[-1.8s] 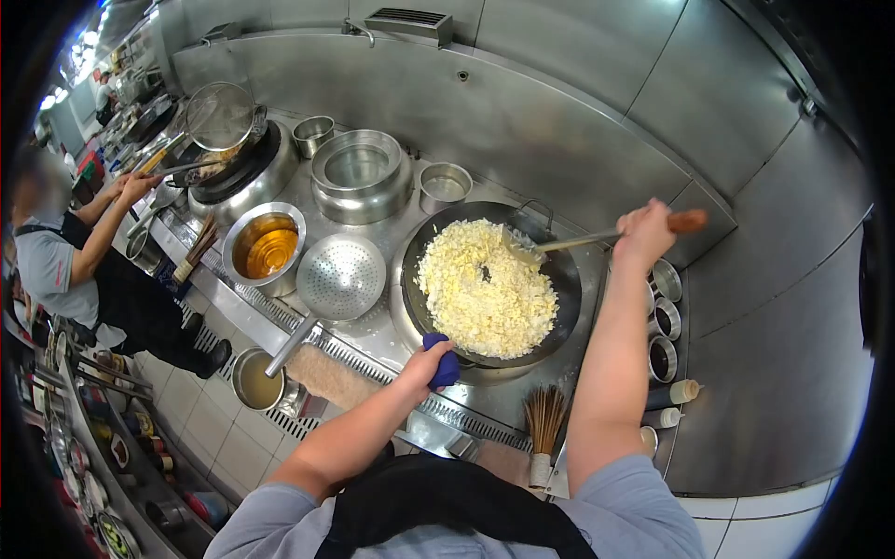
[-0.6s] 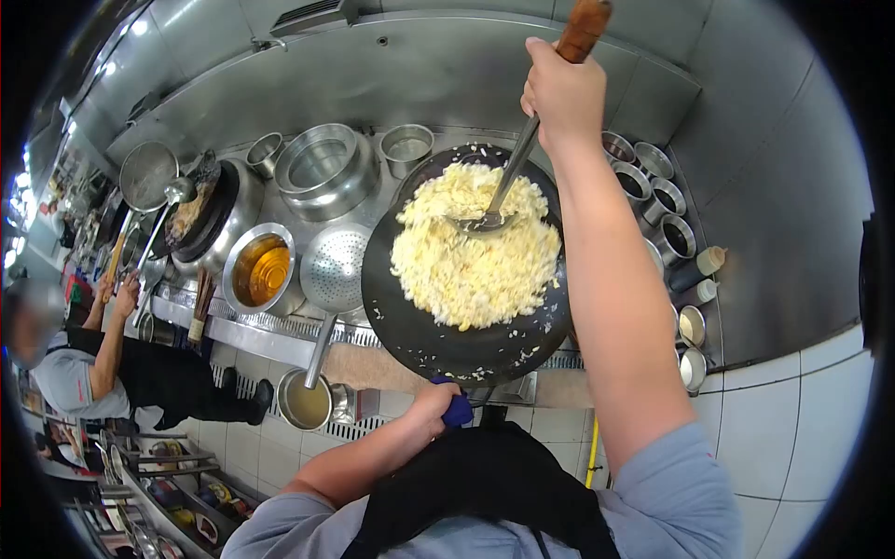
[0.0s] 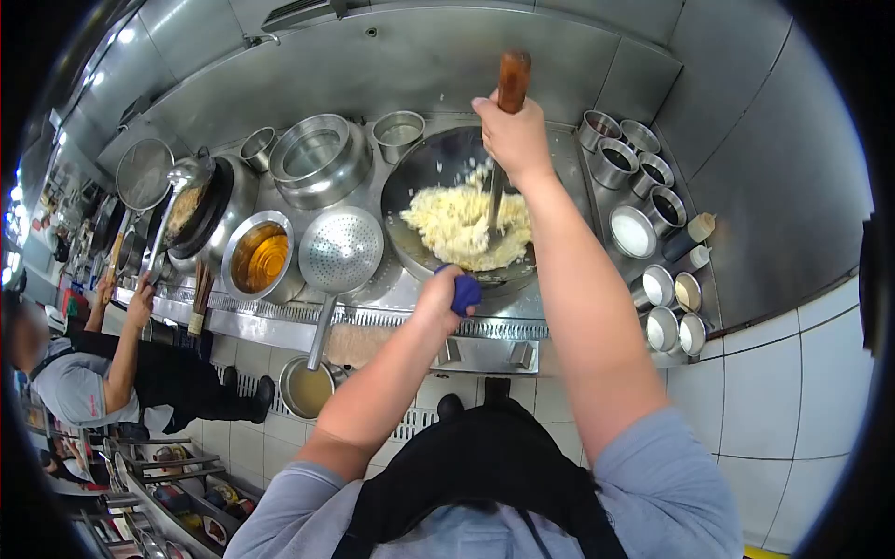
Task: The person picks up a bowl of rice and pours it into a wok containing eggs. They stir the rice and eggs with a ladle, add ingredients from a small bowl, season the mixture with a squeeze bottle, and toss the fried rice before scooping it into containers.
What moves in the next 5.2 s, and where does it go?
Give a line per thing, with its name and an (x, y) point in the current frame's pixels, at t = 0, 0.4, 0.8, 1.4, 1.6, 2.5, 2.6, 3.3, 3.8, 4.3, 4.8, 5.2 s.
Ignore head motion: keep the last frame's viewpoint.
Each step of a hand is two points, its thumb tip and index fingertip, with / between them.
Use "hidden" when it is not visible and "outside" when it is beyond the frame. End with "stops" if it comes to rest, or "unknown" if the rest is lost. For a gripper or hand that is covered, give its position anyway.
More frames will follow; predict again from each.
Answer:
large black wok: (464, 207) (464, 206) (461, 202) (472, 218) (474, 194) (460, 188) (460, 188) (460, 188) (460, 188) (475, 182) (471, 177) (471, 176)
metal ladle with wooden handle: (501, 165) (497, 152) (499, 148) (523, 89) (556, 56) (489, 119) (468, 154) (473, 133) (513, 145) (553, 157) (581, 131) (564, 114)
blue cloth: (463, 291) (464, 294) (466, 288) (458, 344) (470, 278) (454, 341) (459, 345) (447, 350) (453, 321) (475, 276) stops
left hand: (459, 277)/(463, 278) (460, 278)/(462, 281) (459, 274)/(459, 276) (458, 319)/(460, 315) (467, 253)/(467, 262) (462, 322)/(465, 323) (465, 326)/(470, 327) (455, 332)/(459, 333) (443, 297)/(459, 305) (473, 256)/(473, 261) stops
right hand: (476, 101)/(489, 114) (477, 70)/(489, 80) (478, 67)/(490, 78) (517, 17)/(530, 24) outside (474, 61)/(495, 73) (463, 106)/(477, 117) (468, 71)/(483, 84) (496, 90)/(515, 99) (583, 109)/(592, 127) (622, 69)/(628, 90) (594, 67)/(600, 82)

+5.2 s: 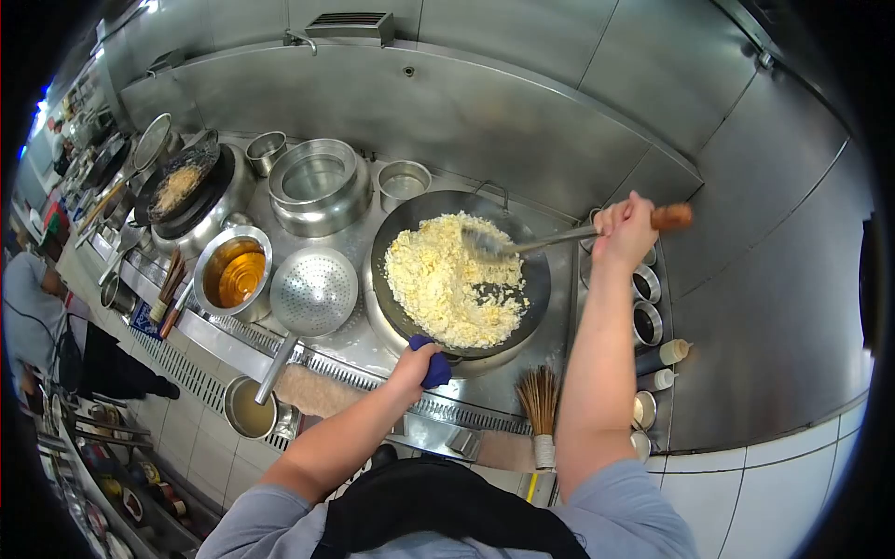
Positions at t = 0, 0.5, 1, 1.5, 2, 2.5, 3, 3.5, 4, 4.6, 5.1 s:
large black wok: (460, 273) (460, 273) (462, 273) (466, 278) (465, 273) (461, 273) (462, 275) (449, 313) (447, 314) (449, 311) (442, 333)
metal ladle with wooden handle: (573, 235) (540, 241) (546, 265) (547, 270) (584, 244) (497, 244) (537, 196) (515, 243) (538, 258) (508, 280) (532, 271)
blue cloth: (435, 363) (433, 362) (432, 362) (429, 361) (429, 362) (430, 360) (427, 360) (425, 436) (424, 420) (409, 409) (398, 445)
left hand: (437, 346)/(436, 346) (436, 343)/(434, 342) (433, 343)/(431, 342) (433, 341)/(432, 345) (432, 341)/(430, 344) (434, 341)/(432, 343) (430, 339)/(428, 343) (425, 413)/(425, 404) (423, 397)/(425, 394) (411, 394)/(411, 391) (408, 427)/(408, 421)
right hand: (621, 193)/(621, 211) (578, 179)/(582, 197) (558, 203)/(569, 219) (584, 220)/(591, 236) (637, 194)/(639, 213) (511, 194)/(524, 206) (556, 135)/(564, 153) (544, 169)/(551, 180) (565, 179)/(573, 203) (512, 227)/(518, 250) (547, 188)/(560, 224)

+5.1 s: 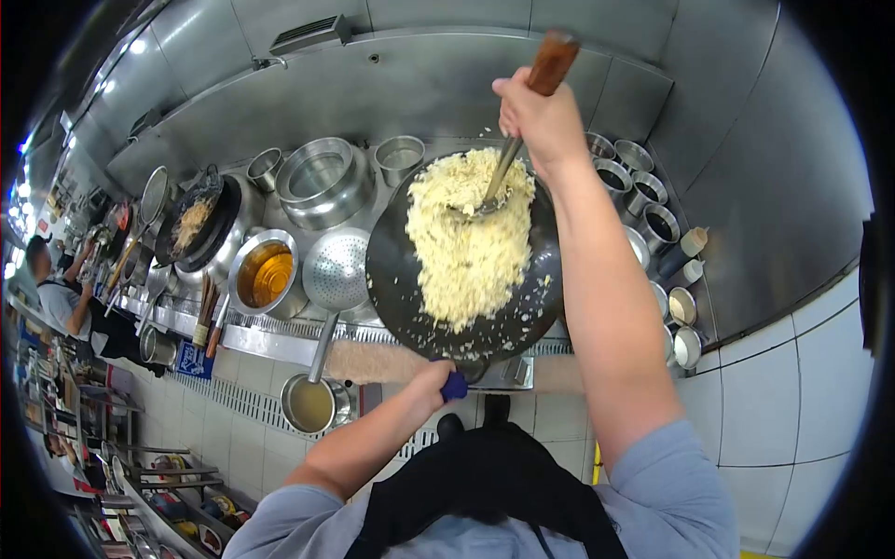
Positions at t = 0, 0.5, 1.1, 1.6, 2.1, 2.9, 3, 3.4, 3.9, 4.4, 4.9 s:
large black wok: (466, 259) (465, 243) (457, 235) (458, 209) (458, 208) (458, 208) (458, 208) (458, 208) (466, 205) stops
metal ladle with wooden handle: (510, 148) (524, 142) (493, 167) (538, 96) (477, 180) (485, 147) (474, 131) (478, 194) (559, 159) (549, 153) (529, 148)
blue cloth: (453, 384) (472, 352) (453, 342) (461, 312) (464, 350) (453, 358) (453, 358) (450, 350) (463, 296) stops
left hand: (458, 363)/(458, 359) (464, 324)/(469, 325) (450, 324)/(452, 324) (454, 275)/(470, 297) (469, 329)/(475, 333) (458, 337)/(465, 340) (457, 337)/(465, 341) (453, 328)/(457, 333) (456, 265)/(467, 280) (463, 275)/(465, 286) (463, 275)/(465, 287)
right hand: (498, 82)/(517, 104) (518, 58)/(534, 76) (481, 98)/(491, 107) outside/(605, 20) (486, 139)/(496, 151) (474, 82)/(486, 92) (477, 74)/(486, 84) (468, 152)/(478, 162) (575, 93)/(586, 107) (582, 109)/(583, 123) (528, 85)/(543, 97)

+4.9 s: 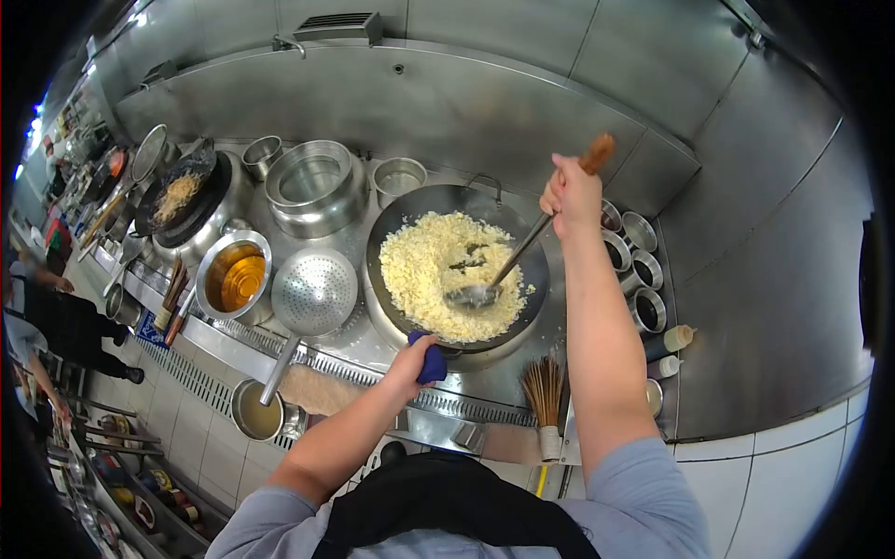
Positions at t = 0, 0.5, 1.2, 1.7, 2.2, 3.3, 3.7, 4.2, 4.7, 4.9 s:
large black wok: (457, 267) (464, 269) (455, 271) (444, 316) (446, 302) (438, 317) (435, 319) (451, 280) (451, 270) (451, 270)
metal ladle with wooden handle: (537, 231) (579, 257) (502, 246) (526, 208) (519, 261) (533, 232) (540, 208) (454, 348) (483, 386) (483, 386)
blue cloth: (432, 359) (421, 359) (434, 360) (408, 446) (418, 405) (397, 437) (403, 445) (422, 371) (377, 454) (345, 484)
left hand: (434, 337)/(433, 347) (422, 333)/(424, 347) (436, 347)/(435, 346) (415, 419)/(420, 408) (419, 382)/(423, 383) (408, 404)/(409, 397) (409, 418)/(414, 412) (429, 363)/(433, 360) (388, 438)/(403, 444) (345, 470)/(359, 471)
right hand: (557, 158)/(569, 177) (617, 203)/(620, 223) (517, 186)/(526, 194) (544, 133)/(555, 152) (518, 207)/(533, 243) (548, 169)/(560, 205) (565, 110)/(575, 131) (409, 422)/(406, 426) (440, 483)/(442, 475) (430, 458)/(439, 453)

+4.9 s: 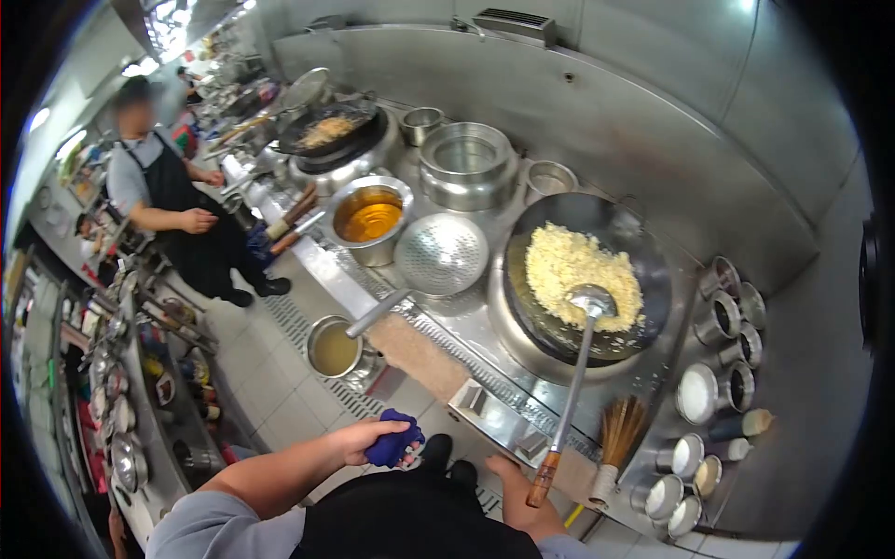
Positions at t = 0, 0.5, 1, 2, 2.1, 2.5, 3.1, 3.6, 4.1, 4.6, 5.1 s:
blue cloth: (394, 439) (304, 475) (247, 542) (259, 544) (271, 526) (308, 505) (304, 501) (243, 538) outside outside (271, 498)
small steel ingredient bowl: hidden (174, 527) (174, 527) (247, 402) (314, 325) (562, 251) (623, 304) (226, 395) outside outside hidden
left hand: (404, 424)/(415, 433) (284, 450)/(313, 453) (224, 523)/(245, 518) (246, 527)/(263, 531) (264, 508)/(277, 512) (301, 479)/(316, 489) (296, 474)/(312, 482) (225, 519)/(246, 522) outside outside (261, 478)/(277, 484)
right hand: (479, 459)/(489, 458) (413, 485)/(414, 481) (250, 535)/(241, 528) (283, 420)/(286, 410) (344, 353)/(364, 343) (587, 251)/(570, 268) (638, 306)/(631, 304) (266, 374)/(280, 372) (200, 555)/(195, 545) (216, 540)/(210, 531) (525, 467)/(536, 457)

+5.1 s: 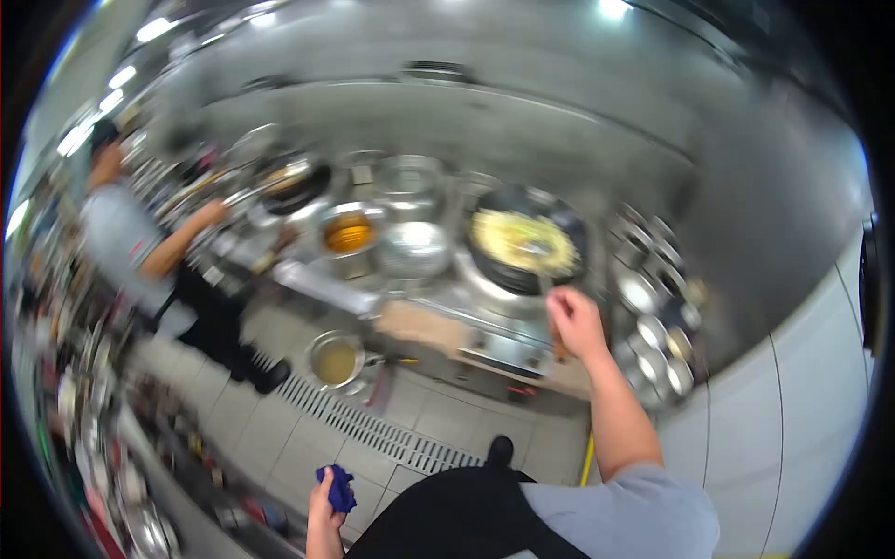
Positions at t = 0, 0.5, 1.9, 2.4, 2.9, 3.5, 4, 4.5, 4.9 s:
metal ladle with wooden handle: (545, 289) (545, 289) (545, 289) (545, 289) (545, 289) (545, 289) (545, 289) (545, 289) (578, 278)
blue cloth: (338, 489) (415, 437) (383, 390) (373, 367) (382, 361) (427, 362) (448, 366) (450, 364) (426, 345)
squeeze bottle of dark sauce: hidden (688, 298) (548, 237) (575, 239) (587, 249) (632, 310) (688, 278) (679, 304) (679, 304)
left hand: (325, 468)/(338, 473) (412, 409)/(416, 423) (387, 370)/(388, 375) (378, 348)/(380, 353) (388, 343)/(389, 349) (430, 340)/(431, 349) (449, 342)/(449, 354) (452, 343)/(451, 356) (428, 326)/(434, 339)
right hand: (549, 303)/(551, 301) (694, 292)/(710, 294) (567, 242)/(568, 229) (590, 241)/(589, 235) (602, 251)/(602, 245) (632, 297)/(632, 292) (679, 272)/(696, 272) (637, 260)/(643, 263) (594, 305)/(596, 283)

